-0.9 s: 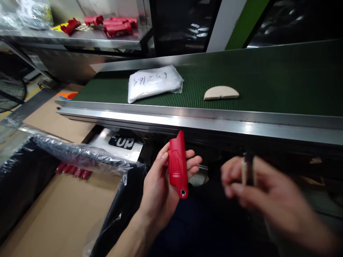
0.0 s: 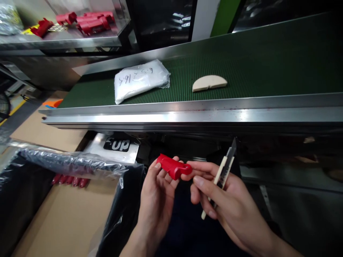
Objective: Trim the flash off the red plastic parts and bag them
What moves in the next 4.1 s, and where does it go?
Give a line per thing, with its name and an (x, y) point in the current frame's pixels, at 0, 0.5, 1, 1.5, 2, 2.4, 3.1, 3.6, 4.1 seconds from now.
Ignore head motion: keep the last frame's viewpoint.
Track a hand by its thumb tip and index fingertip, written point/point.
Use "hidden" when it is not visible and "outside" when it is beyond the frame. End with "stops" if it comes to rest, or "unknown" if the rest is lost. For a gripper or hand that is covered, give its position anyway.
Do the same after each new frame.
red plastic housing: (173, 167) (172, 166) (181, 198) (180, 203) (179, 206) (179, 206) (168, 190) (162, 188) (168, 201)
cream utility knife: (220, 178) (233, 187) (203, 160) (202, 161) (192, 164) (192, 164) (201, 193) (197, 176) (210, 165)
left hand: (162, 161)/(166, 158) (160, 164)/(154, 151) (175, 174)/(182, 165) (175, 178)/(184, 167) (174, 180)/(183, 169) (174, 181)/(183, 170) (164, 167)/(169, 158) (169, 164)/(166, 156) (187, 189)/(175, 175)
right hand: (195, 177)/(186, 166) (194, 193)/(195, 187) (215, 169)/(199, 149) (217, 170)/(196, 152) (214, 173)/(191, 162) (216, 176)/(192, 164) (208, 202)/(182, 197) (223, 191)/(195, 182) (213, 177)/(188, 167)

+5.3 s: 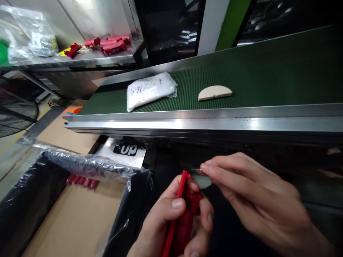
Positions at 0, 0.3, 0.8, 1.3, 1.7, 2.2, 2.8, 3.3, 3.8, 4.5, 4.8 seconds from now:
red plastic housing: (181, 220) (179, 221) (180, 224) (183, 227) (173, 218) (182, 90) (197, 73) (193, 85) stops
red plastic housing: hidden hidden hidden hidden hidden hidden hidden hidden outside (191, 182) (189, 182)
cream utility knife: (204, 171) (215, 178) (222, 174) (242, 167) (240, 156) (261, 85) outside outside hidden (244, 185) (247, 187)
left hand: (181, 196)/(197, 191) (178, 190)/(197, 191) (177, 190)/(197, 193) (184, 191)/(210, 225) (177, 188)/(203, 193) (197, 79)/(190, 75) (201, 72)/(196, 71) (182, 63)/(180, 64) (186, 107)/(185, 98) (169, 178)/(162, 162) (167, 178)/(160, 163)
right hand: (223, 182)/(204, 170) (222, 191)/(200, 181) (223, 191)/(200, 181) (241, 184)/(217, 172) (247, 170)/(236, 156) (238, 85)/(236, 86) outside unknown

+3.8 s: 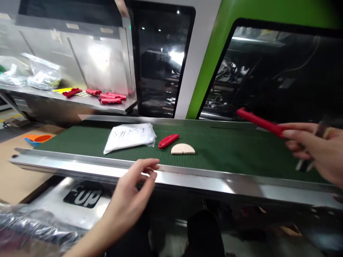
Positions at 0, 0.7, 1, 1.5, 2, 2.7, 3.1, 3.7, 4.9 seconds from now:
red plastic housing: (263, 123) outside outside outside (149, 255) outside outside (171, 251) outside
cream utility knife: (313, 146) outside outside outside outside (202, 256) (204, 250) outside outside
left hand: (156, 173)/(156, 164) (127, 256)/(125, 230) outside/(123, 230) outside/(124, 238) (126, 251)/(126, 229) outside outside (144, 254)/(158, 256) outside/(146, 239)
right hand: (270, 141)/(265, 139) outside/(173, 244) outside/(172, 244) outside/(180, 246) outside/(174, 237) (181, 249)/(166, 237) (184, 240)/(172, 230) (199, 241)/(190, 231) outside/(165, 246)

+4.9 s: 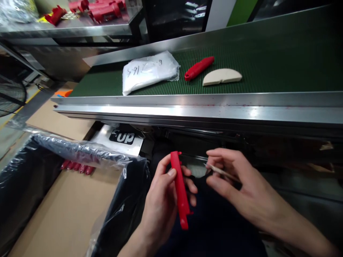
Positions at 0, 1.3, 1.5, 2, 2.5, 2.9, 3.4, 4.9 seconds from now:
red plastic housing: (180, 189) (185, 208) (183, 207) (177, 193) (174, 180) (179, 204) (182, 206) (180, 241)
cream utility knife: (224, 173) (220, 170) (216, 177) (214, 201) (218, 203) (230, 172) (229, 178) (247, 184)
left hand: (176, 169)/(180, 158) (182, 180)/(188, 171) (180, 180)/(186, 170) (174, 169)/(180, 161) (177, 162)/(175, 153) (202, 193)/(186, 176) (202, 194)/(187, 177) (179, 197)/(219, 215)
right hand: (207, 182)/(202, 162) (215, 184)/(197, 168) (214, 187)/(196, 173) (215, 210)/(191, 200) (237, 206)/(212, 199) (223, 181)/(201, 169) (221, 186)/(201, 173) (233, 196)/(212, 189)

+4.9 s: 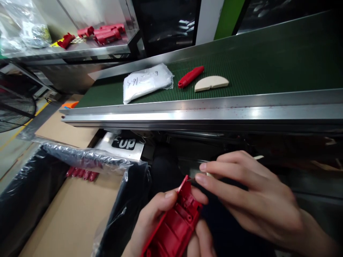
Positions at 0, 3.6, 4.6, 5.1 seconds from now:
red plastic housing: (173, 225) hidden (154, 175) (158, 180)
cream utility knife: (222, 170) (256, 81) stops
small clear plastic bag: hidden (150, 72) (172, 153) (174, 170)
small clear plastic bag: hidden hidden (188, 158) (186, 181)
right hand: (221, 187)/(200, 180) (144, 62)/(151, 68) (182, 151)/(180, 159) (174, 169)/(179, 175)

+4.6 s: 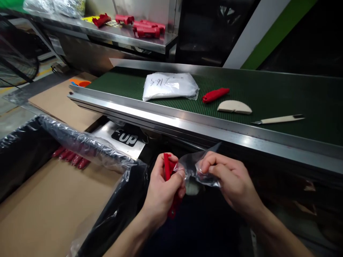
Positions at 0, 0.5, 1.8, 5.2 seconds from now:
red plastic housing: (170, 184) (173, 190) (194, 183) hidden
small clear plastic bag: (193, 166) (190, 184) hidden hidden
small clear plastic bag: (209, 175) (202, 198) hidden (196, 178)
left hand: (186, 170)/(176, 163) (189, 179)/(180, 172) (185, 186)/(193, 164) (191, 189)/(177, 158)
right hand: (203, 166)/(201, 174) (192, 182)/(193, 189) (195, 184)/(191, 183) (191, 154)/(185, 157)

